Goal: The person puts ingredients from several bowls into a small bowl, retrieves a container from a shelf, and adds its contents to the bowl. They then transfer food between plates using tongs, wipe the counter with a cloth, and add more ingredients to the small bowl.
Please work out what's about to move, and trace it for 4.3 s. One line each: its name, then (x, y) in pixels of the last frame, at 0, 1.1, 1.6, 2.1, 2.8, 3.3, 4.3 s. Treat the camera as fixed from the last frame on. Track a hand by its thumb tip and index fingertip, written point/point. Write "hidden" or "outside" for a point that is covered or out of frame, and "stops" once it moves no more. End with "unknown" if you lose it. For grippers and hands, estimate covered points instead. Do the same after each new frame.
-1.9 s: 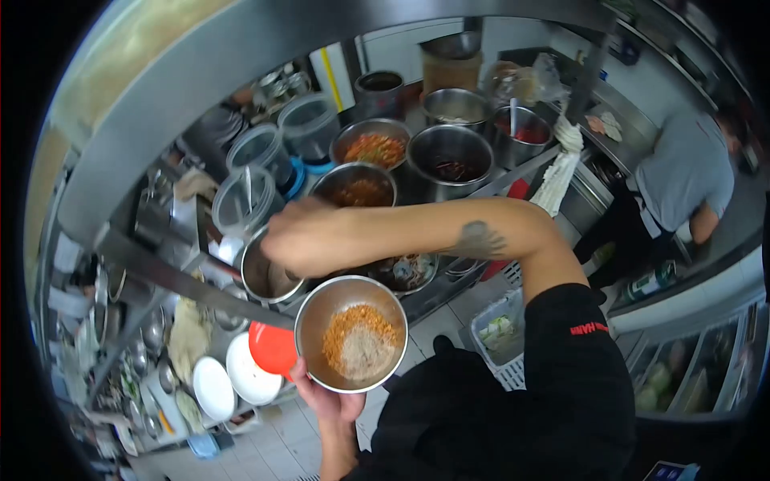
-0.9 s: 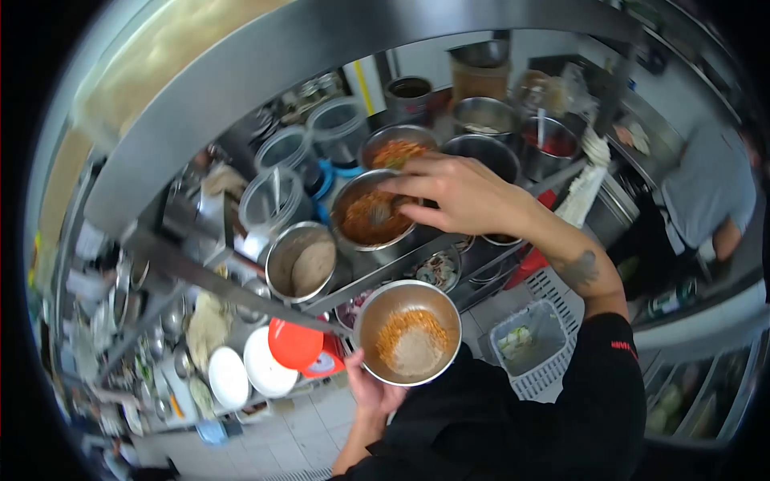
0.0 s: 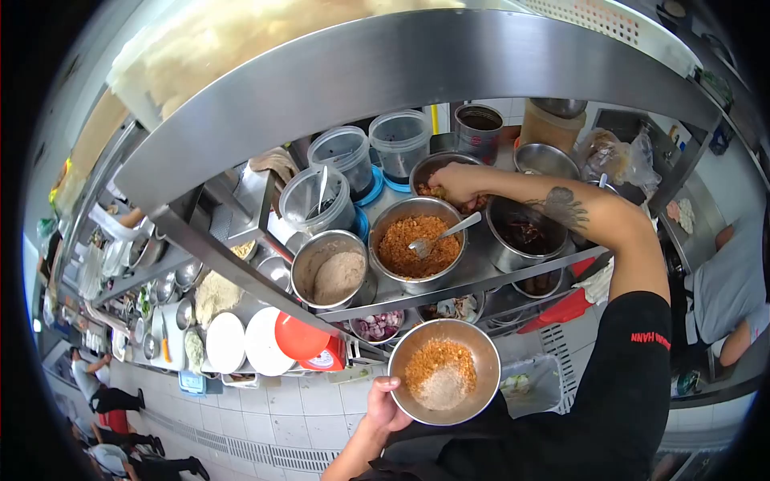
steel bowl of seasonings and chopped peppers: (444, 372) (439, 353) (473, 352) (458, 363) (259, 476) (185, 444) (129, 358)
left hand: (393, 379)/(422, 355) (398, 350)/(438, 328) (447, 343)/(474, 338) (434, 364)/(452, 353) (272, 480)/(274, 473) (207, 459)/(207, 453) (131, 365)/(133, 363)
right hand: (449, 200)/(435, 192) (465, 331)/(435, 314) (489, 371)/(488, 357) (491, 359)/(486, 343) (268, 459)/(270, 454) (189, 445)/(184, 434) (139, 347)/(142, 343)

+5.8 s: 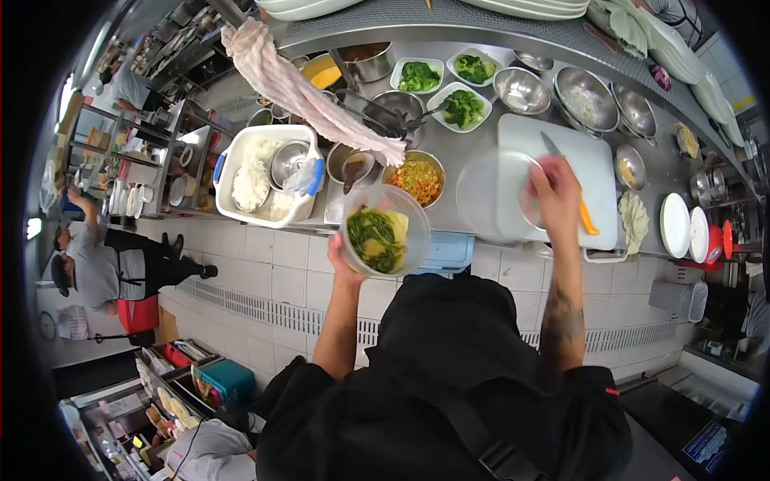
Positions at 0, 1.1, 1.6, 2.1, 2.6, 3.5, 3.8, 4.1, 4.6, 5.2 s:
clear round plastic container: (385, 232) (420, 187) (421, 183) (420, 175) (430, 168) (417, 178) (413, 177) (390, 194) (375, 243) (408, 280)
clear round plastic lid: (499, 195) (468, 201) (468, 201) (468, 201) (468, 201) (468, 201) (468, 201) (468, 201) (468, 201) (451, 274)
left hand: (334, 234)/(368, 200) (445, 180)/(409, 144) (438, 174)/(406, 139) (413, 166)/(387, 140) (349, 180)/(360, 172) (396, 212)/(383, 204) (375, 207)/(375, 207) (352, 214)/(377, 199) (355, 259)/(351, 237) (375, 277)/(380, 264)
right hand: (534, 169)/(536, 167) (446, 198)/(447, 204) (467, 206)/(467, 209) (451, 176)/(443, 183) (469, 171)/(464, 180) (454, 181)/(449, 190) (449, 177)/(448, 191) (413, 239)/(410, 233) (481, 236)/(479, 244) (472, 281)/(469, 275)

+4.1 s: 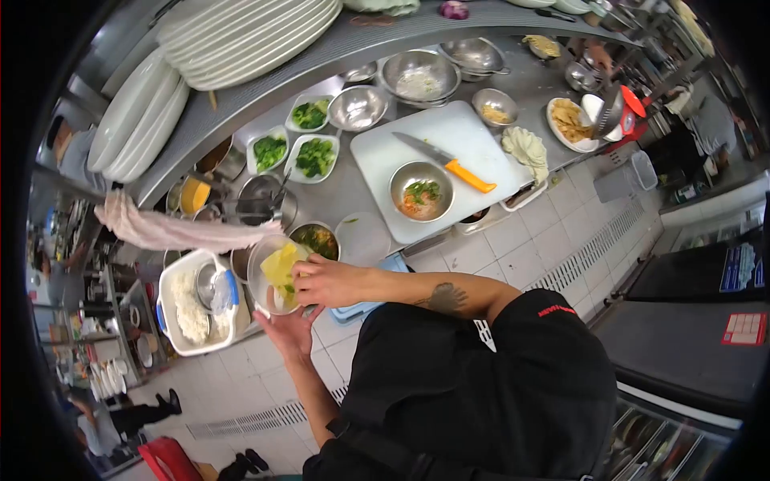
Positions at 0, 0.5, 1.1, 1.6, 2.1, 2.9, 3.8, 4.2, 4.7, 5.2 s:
clear round plastic container: (279, 274) (288, 322) (324, 350) outside outside outside hidden hidden hidden outside
clear round plastic lid: (359, 236) (359, 236) (373, 307) (357, 368) outside outside hidden hidden hidden hidden
pale green cloth: (526, 150) (526, 150) (526, 150) (526, 150) (526, 150) (526, 150) (526, 150) (526, 150) (512, 132) (511, 140)
left hand: (257, 309)/(274, 283) (289, 340)/(278, 323) (318, 345)/(319, 331) (359, 401)/(340, 393) outside outside (321, 295)/(319, 289) (377, 263)/(377, 260) (530, 155)/(527, 138) (367, 156)/(358, 153)
right hand: (314, 301)/(308, 298) (384, 258)/(389, 266) (392, 303)/(388, 299) (356, 370)/(343, 351) outside (414, 476)/(408, 469) (468, 313)/(464, 309) (492, 224)/(491, 217) (523, 148)/(524, 133) (527, 146)/(523, 132)

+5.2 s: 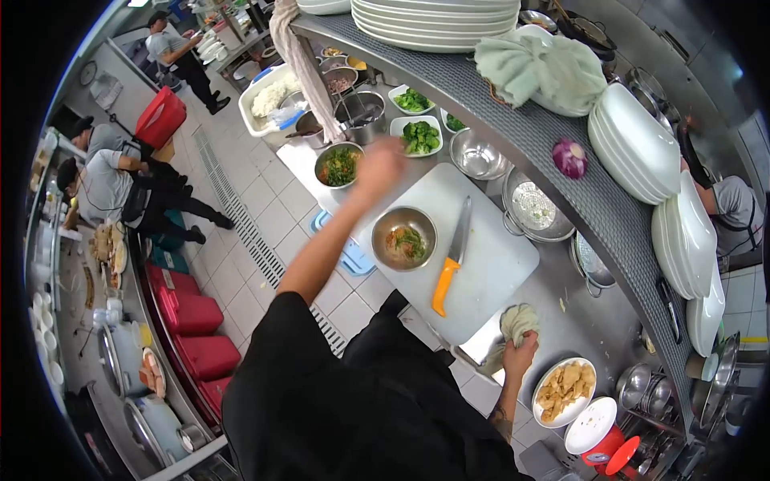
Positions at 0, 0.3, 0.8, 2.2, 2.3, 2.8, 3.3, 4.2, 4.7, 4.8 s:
metal tongs: hidden (345, 102) (384, 208) (607, 423) (602, 404) (609, 439) (598, 389) (598, 390) (602, 433) (592, 417)
left hand: (399, 168)/(401, 159) (346, 119)/(340, 112) (379, 211)/(381, 197) (498, 346)/(497, 337) stops
right hand: (512, 342)/(527, 333) (511, 338)/(529, 333) (486, 315)/(484, 305) (601, 436)/(607, 428) (599, 421)/(603, 413) (602, 449)/(609, 441) (601, 402)/(599, 398) (598, 408)/(596, 404) (597, 447)/(603, 439) (591, 433)/(595, 427)

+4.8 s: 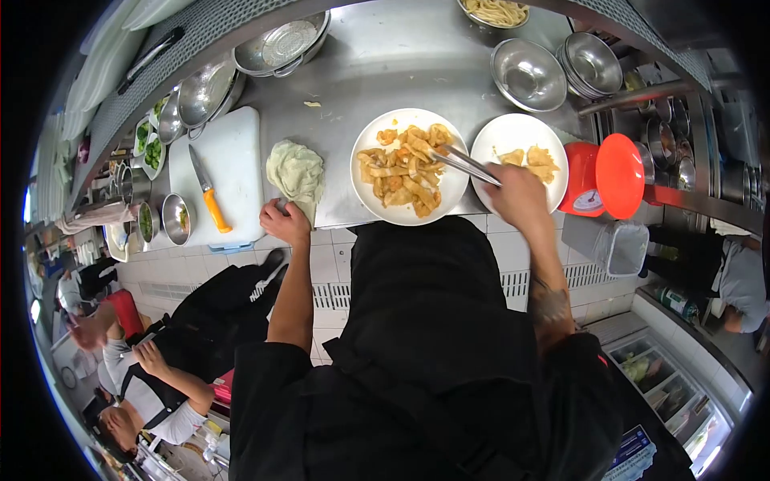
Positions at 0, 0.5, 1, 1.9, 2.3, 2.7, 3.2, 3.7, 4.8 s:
metal tongs: (466, 165) (537, 188) (446, 190) (520, 185) (452, 177) (459, 177) (554, 180) (418, 175) (505, 189)
right hand: (495, 186)/(495, 173) (550, 209)/(552, 194) (466, 213)/(476, 208) (536, 209)/(541, 198) (488, 195)/(481, 179) (496, 197)/(491, 182) (568, 206)/(574, 193) (446, 190)/(448, 179) (523, 214)/(528, 202)

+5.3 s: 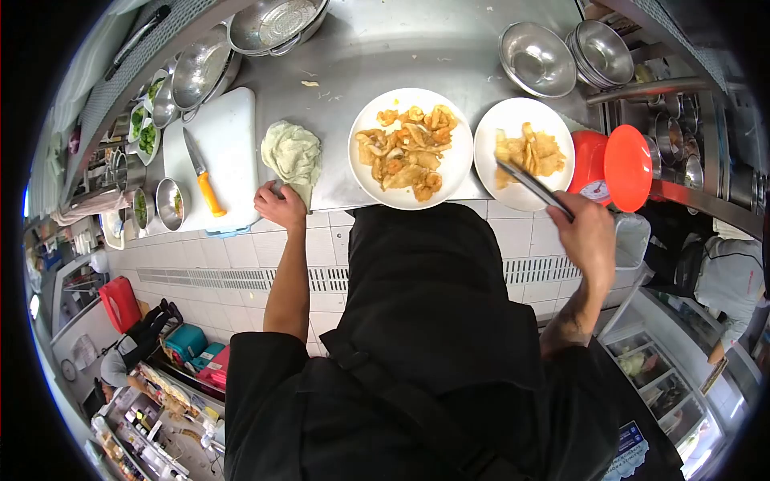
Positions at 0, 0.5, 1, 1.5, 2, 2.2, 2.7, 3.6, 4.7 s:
metal tongs: (535, 188) (458, 148) (550, 175) (428, 122) (524, 141) (441, 126) (446, 129) (566, 200) (541, 199)
right hand: (549, 206)/(553, 199) (476, 170)/(486, 173) (558, 198)/(568, 200) (457, 136)/(462, 135) (543, 168)/(550, 161) (480, 143)/(481, 141) (465, 146)/(463, 148) (572, 224)/(578, 221) (548, 219)/(557, 214)

